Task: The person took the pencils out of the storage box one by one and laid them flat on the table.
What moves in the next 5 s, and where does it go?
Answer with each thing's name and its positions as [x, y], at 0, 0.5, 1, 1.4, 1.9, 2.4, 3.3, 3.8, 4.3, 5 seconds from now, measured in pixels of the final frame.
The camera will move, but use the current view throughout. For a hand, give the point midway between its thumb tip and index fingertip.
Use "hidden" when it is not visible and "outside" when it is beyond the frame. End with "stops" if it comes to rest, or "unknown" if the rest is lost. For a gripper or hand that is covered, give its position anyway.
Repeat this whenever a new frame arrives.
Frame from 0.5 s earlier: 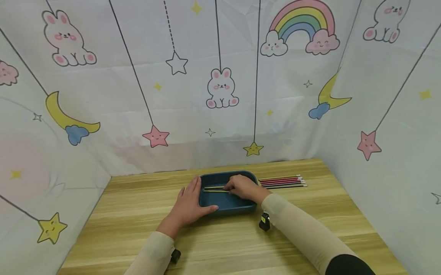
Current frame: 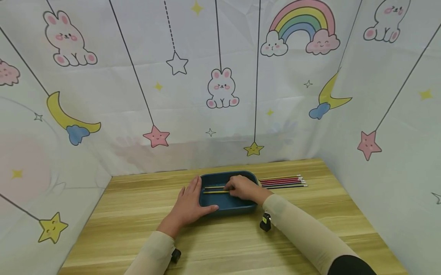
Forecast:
yellow pencil: [226, 192] [227, 190] [231, 188] [243, 186] [256, 182] [268, 181] [281, 182] [284, 184] [285, 188] [285, 188]
right hand: [223, 191] [224, 189] [229, 187] [242, 185] [255, 181] [266, 181] [279, 181] [283, 183] stops

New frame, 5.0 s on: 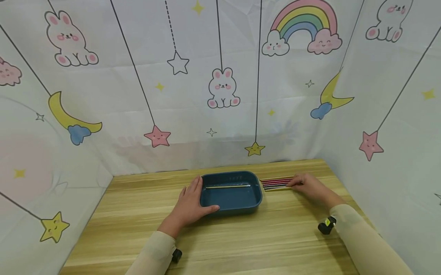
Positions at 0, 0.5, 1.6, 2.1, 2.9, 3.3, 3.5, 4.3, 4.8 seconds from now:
right hand: [283, 186] [284, 186] [283, 186] [269, 179] [231, 182] [227, 185] [226, 185] [224, 188] [224, 189]

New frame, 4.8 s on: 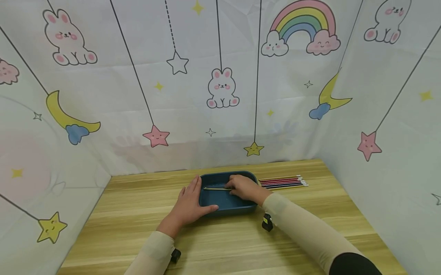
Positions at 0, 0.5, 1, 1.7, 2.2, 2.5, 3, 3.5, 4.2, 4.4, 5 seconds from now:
yellow pencil: [227, 189] [227, 190] [227, 191] [225, 190] [230, 188] [236, 185] [252, 184] [267, 183] [282, 182] [283, 182] [286, 186]
right hand: [223, 189] [223, 190] [223, 190] [223, 189] [230, 187] [237, 184] [252, 182] [266, 182] [279, 181] [281, 181] [284, 184]

